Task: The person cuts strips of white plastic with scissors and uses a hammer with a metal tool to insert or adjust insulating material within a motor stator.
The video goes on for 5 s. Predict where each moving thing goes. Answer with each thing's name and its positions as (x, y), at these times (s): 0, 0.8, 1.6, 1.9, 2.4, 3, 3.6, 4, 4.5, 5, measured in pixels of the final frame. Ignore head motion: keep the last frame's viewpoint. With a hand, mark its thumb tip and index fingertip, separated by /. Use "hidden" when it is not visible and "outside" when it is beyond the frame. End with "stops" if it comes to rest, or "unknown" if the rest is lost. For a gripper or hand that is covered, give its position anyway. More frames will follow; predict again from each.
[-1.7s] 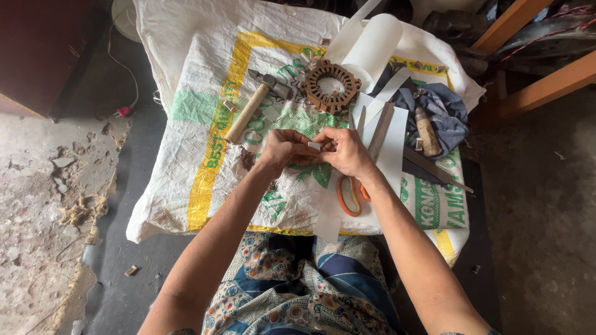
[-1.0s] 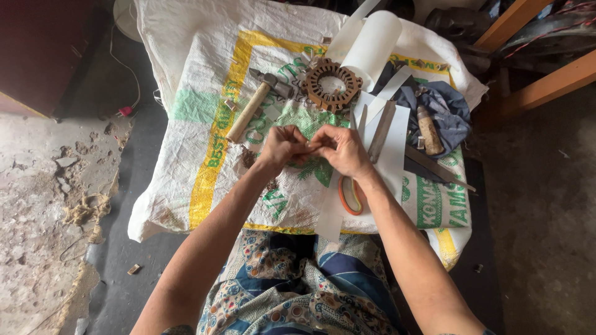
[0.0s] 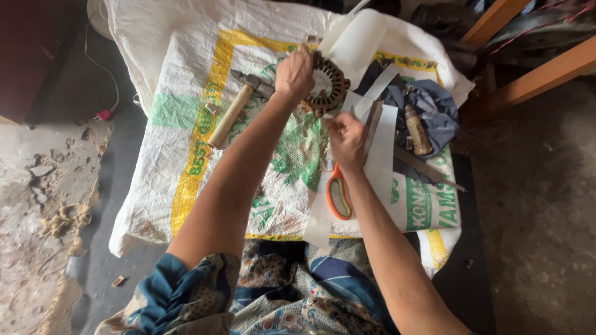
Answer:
brown slotted motor stator: (323, 86) (297, 104) (303, 109) (302, 113) (302, 110) (302, 110) (302, 110) (302, 110) (300, 113) (303, 109)
small white plastic insulation piece: (327, 117) (322, 124) (309, 130) (309, 129) (294, 143) (297, 143) (298, 146) (298, 151) (311, 129) hidden
left hand: (299, 69)/(298, 53) (307, 99)/(304, 78) (310, 108)/(302, 91) (278, 90)/(282, 82) (293, 147)/(293, 138) (291, 144)/(294, 139) (294, 144)/(298, 146) (295, 149)/(298, 146) (299, 145)/(282, 101) (299, 136)/(289, 127)
right hand: (323, 117)/(327, 123) (319, 125)/(323, 129) (309, 133)/(312, 130) (308, 131)/(312, 131) (296, 148)/(301, 148) (295, 149)/(298, 134) (298, 152)/(299, 149) (302, 156)/(303, 152) (314, 131)/(313, 126) (313, 128)/(309, 125)

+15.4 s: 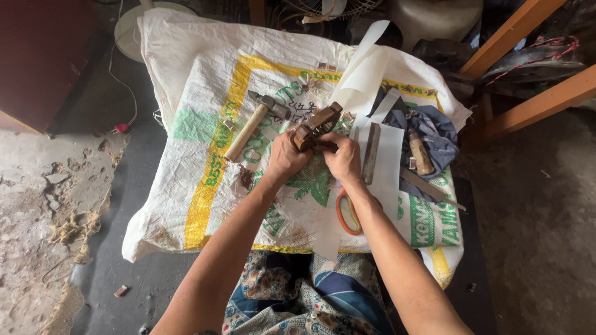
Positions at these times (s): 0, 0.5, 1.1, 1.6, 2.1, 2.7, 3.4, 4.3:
brown slotted motor stator: (317, 126) (315, 125) (315, 128) (317, 127) (315, 123) (313, 126) (313, 127) (290, 125)
long flat steel ruler: (429, 189) (429, 189) (429, 189) (429, 189) (429, 189) (429, 189) (399, 127) (398, 151)
left hand: (309, 150)/(307, 132) (313, 151)/(307, 145) (313, 150)/(305, 136) (311, 149)/(303, 137) (311, 143)/(301, 138) (306, 146)/(299, 143) (308, 150)/(301, 145) (287, 97)/(249, 82)
right hand: (320, 147)/(319, 140) (321, 146)/(322, 145) (320, 144)/(323, 142) (322, 143)/(323, 141) (372, 153)/(398, 147) (383, 163)/(384, 141) (409, 148)/(409, 139) (399, 146)/(405, 144)

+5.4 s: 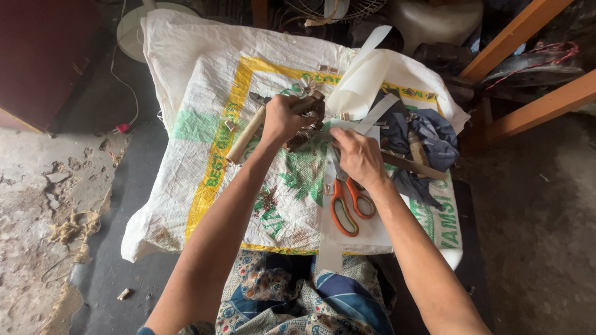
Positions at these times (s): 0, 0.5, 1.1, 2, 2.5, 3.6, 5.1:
long flat steel ruler: (389, 159) (390, 193) (384, 197) (384, 192) (379, 188) (380, 189) (370, 169)
left hand: (315, 120)/(310, 99) (312, 120)/(303, 104) (308, 120)/(299, 103) (307, 121)/(300, 102) (308, 122)/(302, 101) (307, 123)/(302, 103) (301, 116)/(284, 100)
right hand: (340, 139)/(333, 131) (347, 162)/(331, 144) (336, 159)/(326, 146) (327, 155)/(323, 146) (328, 155)/(323, 148) (329, 157)/(324, 146) (318, 139)/(314, 137)

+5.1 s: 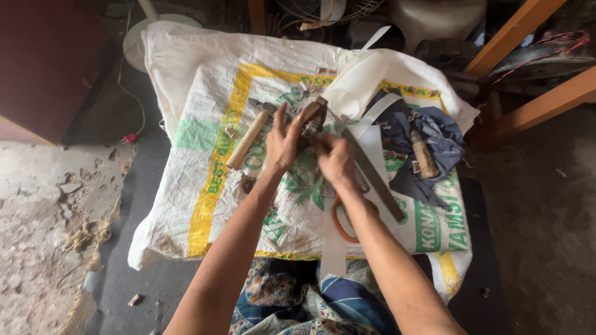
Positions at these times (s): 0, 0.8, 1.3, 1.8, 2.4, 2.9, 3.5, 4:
brown slotted motor stator: (308, 123) (313, 136) (306, 136) (310, 132) (312, 137) (305, 135) (315, 121) (320, 121)
wooden-handled hammer: (253, 131) (253, 131) (253, 131) (253, 131) (253, 110) (352, 156) (352, 164) (359, 165)
left hand: (297, 120)/(281, 104) (307, 146)/(308, 115) (308, 136)/(304, 125) (301, 136)/(299, 134) (300, 127)/(297, 138) (275, 119)/(289, 131) (298, 122)/(299, 129) (305, 117)/(307, 116)
right hand: (316, 142)/(312, 140) (324, 124)/(313, 119) (331, 139)/(338, 139) (249, 118)/(249, 110) (242, 111)/(255, 100) (359, 166)/(352, 143) (352, 170)/(348, 163) (352, 172)/(352, 162)

